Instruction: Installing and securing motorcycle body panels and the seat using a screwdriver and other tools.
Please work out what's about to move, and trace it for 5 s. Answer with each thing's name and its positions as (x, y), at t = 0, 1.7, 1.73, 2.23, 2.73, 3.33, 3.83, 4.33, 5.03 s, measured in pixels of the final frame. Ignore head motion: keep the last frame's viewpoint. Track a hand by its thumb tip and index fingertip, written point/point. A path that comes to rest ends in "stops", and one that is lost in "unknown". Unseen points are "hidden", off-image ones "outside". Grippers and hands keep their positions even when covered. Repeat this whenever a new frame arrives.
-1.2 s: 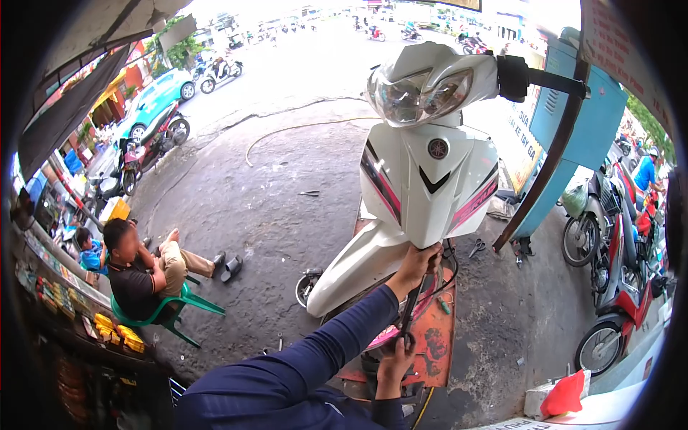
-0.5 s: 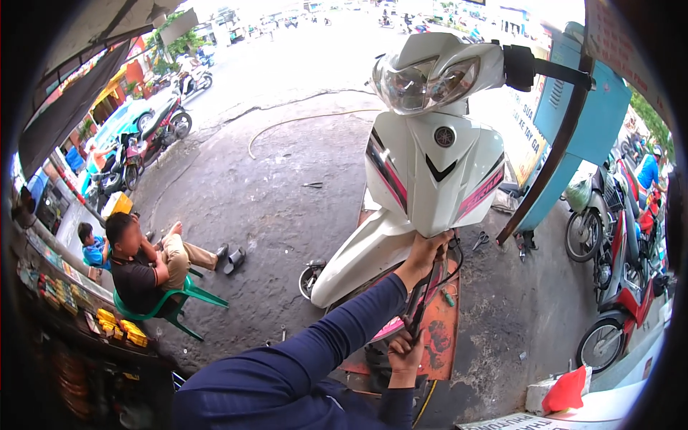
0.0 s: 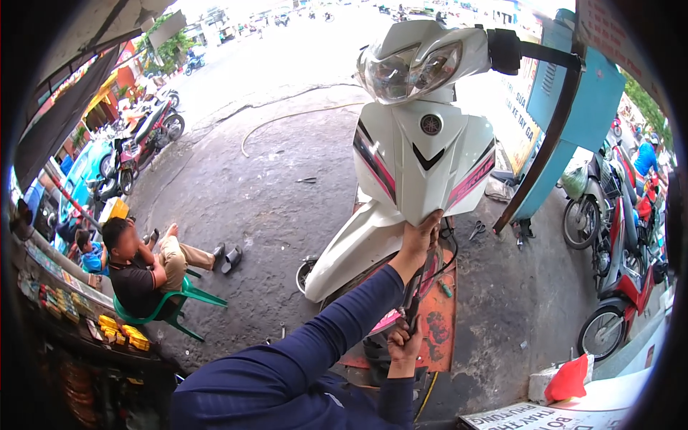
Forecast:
long black-handled screwdriver: (417, 292) (421, 285) (423, 290) (464, 385) (468, 385) (427, 396) (448, 381) (493, 382) (412, 285)
pink-rimmed front wheel with white fender and steering assembly: (374, 282) (374, 282) (374, 282) (374, 282) (374, 282) (378, 299) (431, 309) (448, 299) (443, 292)
left hand: (440, 212)/(434, 220) (433, 219)/(433, 228) (430, 226)/(432, 232) (439, 278)/(437, 274) (443, 334)/(442, 339) (327, 338)/(321, 329) (435, 378)/(432, 379) (438, 348)/(441, 342) (401, 242)/(411, 248)
right hand: (425, 316)/(413, 314) (411, 319)/(413, 311) (415, 326)/(418, 318) (455, 401)/(453, 406) (457, 400)/(457, 404) (410, 408)/(411, 410) (457, 374)/(464, 371) (467, 379)/(474, 375) (412, 333)/(427, 323)

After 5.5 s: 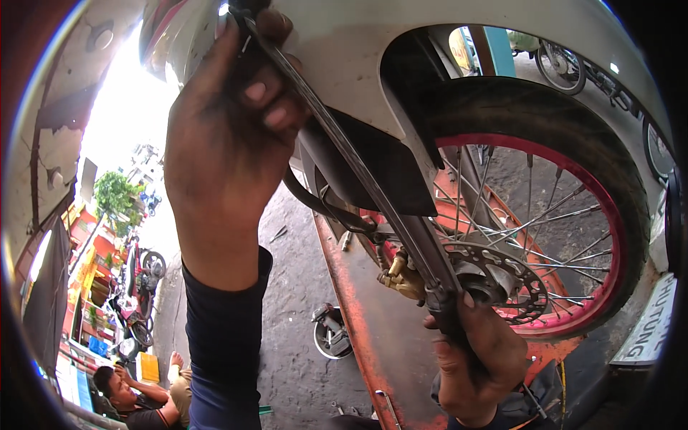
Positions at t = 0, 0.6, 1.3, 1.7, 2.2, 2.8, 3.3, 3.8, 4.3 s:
long black-handled screwdriver: (387, 210) (387, 181) (374, 198) (404, 231) (409, 256) (403, 236) (434, 228) (467, 249) (622, 311)
pink-rimmed front wheel with white fender and steering assembly: (500, 220) (500, 220) (500, 220) (500, 220) (500, 220) (500, 220) (500, 220) (500, 220) (464, 296)
left hand: (226, 29)/(272, 8) (231, 39)/(261, 10) (201, 95)/(225, 55) (369, 155)/(380, 166) (379, 174)/(377, 184) (286, 82)/(279, 88) outside unknown
right hand: (440, 339)/(463, 290) (461, 315)/(467, 263) (417, 349)/(427, 296) (469, 307)/(435, 293) (470, 315)/(437, 309) (450, 324)/(454, 312) (454, 310)/(466, 298) (494, 329)/(500, 323) (582, 335)/(568, 334)

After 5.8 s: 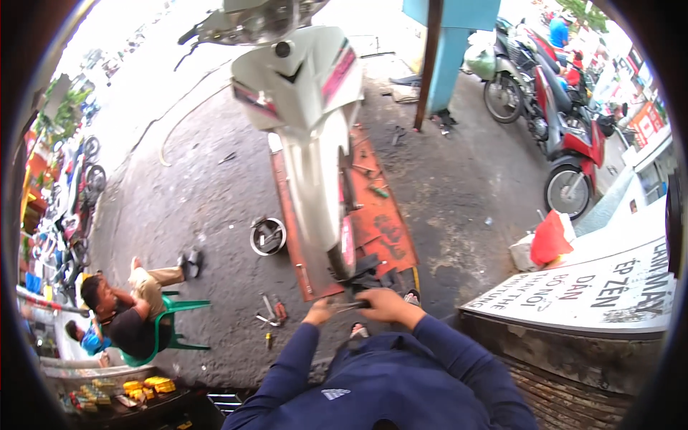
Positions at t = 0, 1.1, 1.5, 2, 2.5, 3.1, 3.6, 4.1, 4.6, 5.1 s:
black U-shaped plastic body panel: hidden (359, 99) (359, 99) (359, 99) (359, 99) (354, 93) (369, 19) outside (254, 43) (288, 98)
left hand: (339, 305)/(333, 301) (385, 274)/(371, 274) (425, 210)/(429, 219) (416, 140)/(414, 142) (394, 118)/(389, 122) (384, 125)/(380, 130) (368, 24)/(352, 25) outside/(300, 7) (302, 40)/(298, 44) (313, 67)/(312, 75)
right hand: (362, 312)/(359, 300) (513, 260)/(518, 263) (479, 178)/(483, 186) (440, 119)/(442, 125) (385, 96)/(386, 98) (356, 92)/(358, 92) outside outside (261, 17)/(246, 23) (249, 60)/(250, 69)

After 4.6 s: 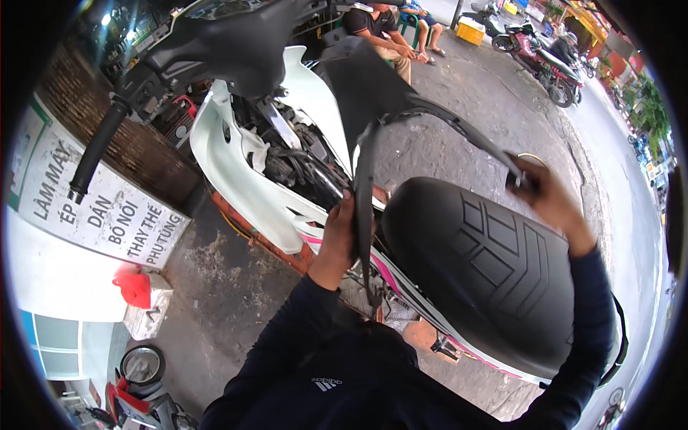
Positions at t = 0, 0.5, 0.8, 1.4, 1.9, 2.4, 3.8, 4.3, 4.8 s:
black U-shaped plastic body panel: (382, 107) (365, 194) (375, 216) (375, 215) (374, 223) (354, 199) (368, 222) (360, 227) (349, 240)
black motorcycle seat: (489, 269) (489, 269) (489, 269) (507, 290) (522, 285) (533, 271) (532, 223) (454, 150) hidden
left hand: (343, 190)/(368, 203) (374, 253)/(383, 260) (411, 295)/(409, 295) (393, 264)/(421, 217) (411, 269)/(417, 226) (384, 249)/(398, 227) (364, 251)/(382, 267) (377, 266)/(371, 266) (402, 237)/(361, 190)
right hand: (505, 193)/(504, 159) (480, 195)/(467, 193) (500, 208)/(490, 208) (562, 378)/(556, 381) (587, 377)/(580, 366) unknown

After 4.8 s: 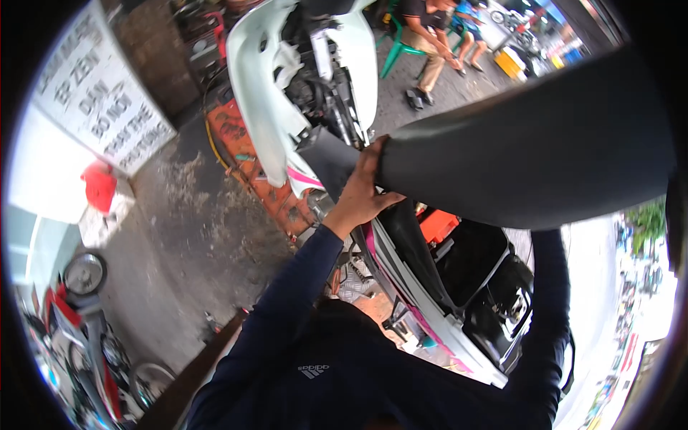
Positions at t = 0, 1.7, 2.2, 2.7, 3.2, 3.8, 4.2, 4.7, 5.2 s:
black U-shaped plastic body panel: (349, 177) (391, 204) (389, 202) (401, 210) (399, 207) (379, 194) (355, 179) (400, 207) (394, 214)
black motorcycle seat: hidden hidden hidden hidden hidden hidden (499, 150) (492, 90) (382, 82)
left hand: (405, 192)/(383, 132) (404, 257)/(384, 207) (412, 251)/(391, 193) (369, 159)/(365, 154) (363, 163)/(366, 153) (387, 189)/(382, 140) (479, 219)/(493, 135) (430, 191)/(393, 92) (395, 246)/(399, 195)

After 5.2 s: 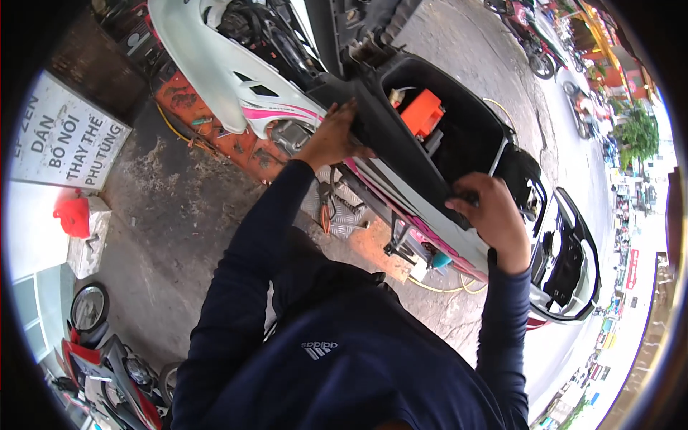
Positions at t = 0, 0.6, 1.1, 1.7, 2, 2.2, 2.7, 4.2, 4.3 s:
black U-shaped plastic body panel: (363, 116) (323, 89) (353, 127) (352, 141) (354, 143) (348, 142) (333, 107) (344, 99) (344, 99)
left hand: (374, 156)/(365, 102) (329, 109)/(327, 98) (351, 114)/(342, 99) (377, 106)/(363, 101) (390, 107)/(380, 103) (390, 104)/(378, 101) (355, 87)/(356, 90) (193, 177)/(194, 177) (182, 176)/(182, 175)
right hand: (454, 207)/(460, 189) (496, 140)/(500, 128) (490, 129)/(487, 122) (492, 137)/(485, 123) (494, 138)/(488, 127) (496, 129)/(493, 125) (505, 140)/(499, 134) (274, 252)/(280, 259) (230, 243)/(244, 253)

